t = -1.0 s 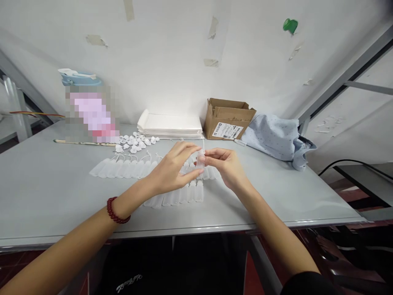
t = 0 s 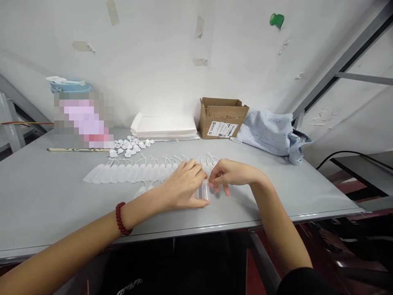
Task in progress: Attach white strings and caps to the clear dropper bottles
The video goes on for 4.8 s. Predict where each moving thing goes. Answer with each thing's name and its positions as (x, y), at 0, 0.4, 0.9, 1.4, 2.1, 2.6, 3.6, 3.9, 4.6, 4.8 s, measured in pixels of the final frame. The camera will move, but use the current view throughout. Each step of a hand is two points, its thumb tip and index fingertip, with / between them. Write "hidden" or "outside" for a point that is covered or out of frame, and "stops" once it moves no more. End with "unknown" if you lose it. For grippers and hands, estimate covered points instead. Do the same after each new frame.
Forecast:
clear dropper bottle: (236, 141) (236, 141) (236, 141) (236, 141) (235, 139) (234, 141) (190, 156) (188, 156) (187, 160) (187, 160)
thin white string: hidden hidden hidden hidden (174, 140) (185, 138) (174, 150) (173, 156) (180, 159) (180, 159)
left hand: (208, 201)/(204, 182) (205, 203)/(201, 184) (204, 202)/(199, 185) (203, 203)/(198, 186) (166, 143)/(168, 145) (172, 139)/(175, 144) (178, 145)/(182, 145) (182, 149)/(184, 150) (186, 152)/(188, 156) (187, 153)/(191, 152)
right hand: (211, 186)/(214, 192) (210, 190)/(212, 195) (207, 191)/(211, 194) (206, 188)/(216, 192) (236, 141)/(231, 137) (236, 146)/(232, 138) (193, 160)/(190, 149) (192, 161)/(190, 149) (189, 165)/(186, 156) (188, 166)/(187, 157)

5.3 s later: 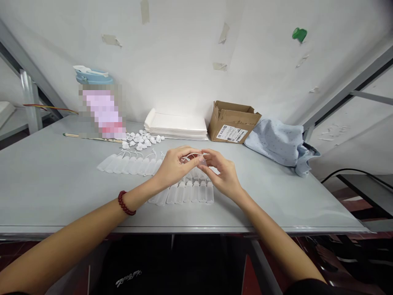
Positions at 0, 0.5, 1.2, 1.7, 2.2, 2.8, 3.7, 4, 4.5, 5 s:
clear dropper bottle: (202, 160) (201, 160) (205, 156) (211, 159) (217, 177) (220, 195) (217, 193) stops
thin white string: (194, 154) (192, 149) (199, 144) (206, 143) hidden hidden hidden hidden hidden hidden
left hand: (203, 157)/(205, 156) (204, 159)/(205, 162) (203, 154)/(206, 155) (210, 170)/(212, 152) (216, 187)/(217, 169) (220, 206)/(218, 187) (218, 203)/(214, 187) stops
right hand: (200, 167)/(200, 152) (201, 167)/(201, 157) (205, 162)/(205, 154) (210, 157)/(212, 156) (219, 167)/(219, 174) (222, 184)/(231, 195) (220, 183)/(231, 196) stops

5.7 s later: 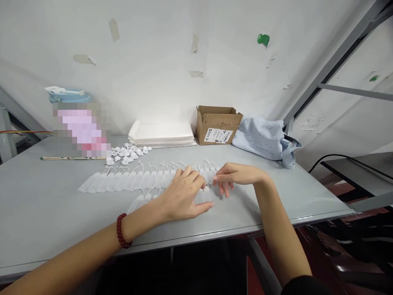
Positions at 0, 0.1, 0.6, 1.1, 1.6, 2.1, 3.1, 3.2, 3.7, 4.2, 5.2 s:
clear dropper bottle: hidden hidden (221, 175) (221, 175) (221, 175) (221, 175) (221, 171) (222, 165) (193, 154) (185, 160) (187, 160)
small white cap: hidden hidden hidden (134, 153) (146, 149) (150, 152) (156, 154) (164, 155) (183, 153) (180, 158) (182, 158)
left hand: (212, 205)/(203, 192) (205, 190)/(196, 183) (133, 155)/(134, 154) (138, 154)/(137, 155) (148, 151)/(147, 151) (152, 154)/(151, 153) (160, 155)/(157, 154) (167, 157)/(165, 157) (188, 152)/(188, 156) (183, 157)/(185, 160) (183, 159)/(185, 156)
right hand: (211, 181)/(220, 191) (212, 178)/(220, 189) (214, 156)/(216, 166) (219, 150)/(220, 156) (220, 166)/(220, 163) (221, 173)/(219, 170) (221, 168)/(220, 168) (222, 163)/(220, 163) (196, 157)/(190, 151) (191, 165)/(178, 156) (187, 160)/(182, 157)

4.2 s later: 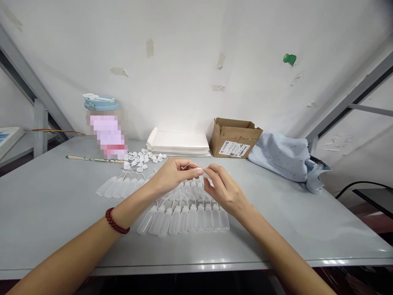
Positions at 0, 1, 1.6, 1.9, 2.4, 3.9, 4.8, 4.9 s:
clear dropper bottle: (207, 175) (207, 174) (209, 178) (211, 180) (211, 181) (208, 189) (206, 178) (205, 180)
small white cap: (200, 170) (201, 171) (202, 176) (202, 177) (203, 178) (198, 188) (199, 176) (198, 178)
left hand: (204, 171)/(203, 173) (203, 172)/(203, 168) (205, 177)/(207, 176) (206, 176)/(203, 180) (205, 176)/(205, 180) (200, 183)/(201, 190) (200, 177)/(197, 183) (201, 178)/(195, 187)
right hand: (210, 179)/(199, 169) (205, 173)/(200, 169) (205, 176)/(203, 176) (205, 179)/(203, 177) (206, 183)/(201, 176) (204, 191)/(201, 179) (204, 180)/(201, 175) (202, 183)/(199, 177)

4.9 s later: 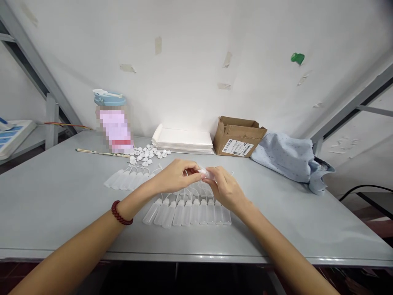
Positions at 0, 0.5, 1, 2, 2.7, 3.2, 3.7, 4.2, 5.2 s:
clear dropper bottle: (209, 175) (206, 174) (205, 174) (219, 158) (222, 158) stops
clear dropper bottle: (239, 189) (239, 189) (239, 189) (239, 189) (239, 189) (239, 169) (214, 173) (211, 180) (210, 179)
small white cap: (203, 173) (201, 173) (201, 173) (211, 154) (216, 156) stops
small white cap: hidden hidden hidden hidden (155, 151) (175, 153) (200, 168) (202, 175) (203, 176)
left hand: (205, 174)/(199, 182) (204, 174)/(196, 184) (203, 172)/(194, 184) (144, 157)/(150, 157) (154, 155)/(152, 158) (176, 156)/(173, 155) (204, 170)/(202, 170) (205, 175)/(205, 177) (205, 177)/(206, 177)
right hand: (206, 179)/(203, 173) (202, 176)/(208, 184) (199, 177)/(204, 183) (220, 155)/(218, 149) (236, 186)/(238, 182) (235, 171)/(231, 172) (213, 170)/(208, 174) (204, 173)/(211, 182) (207, 174)/(210, 182)

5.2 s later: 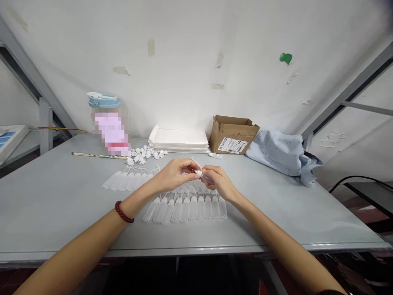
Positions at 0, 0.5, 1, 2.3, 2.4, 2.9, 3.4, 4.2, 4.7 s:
left hand: (201, 175)/(202, 175) (202, 173)/(201, 170) (202, 172)/(199, 174) (199, 175)/(197, 177) (199, 176)/(195, 182) (200, 175)/(199, 179) (200, 177)/(200, 181) (197, 167)/(190, 179) (198, 169)/(192, 178)
right hand: (202, 172)/(206, 180) (201, 170)/(203, 181) (198, 175)/(198, 183) (197, 179)/(203, 185) (197, 182)/(203, 185) (201, 181)/(205, 183) (201, 184)/(206, 186) (199, 174)/(198, 174) (199, 175)/(199, 174)

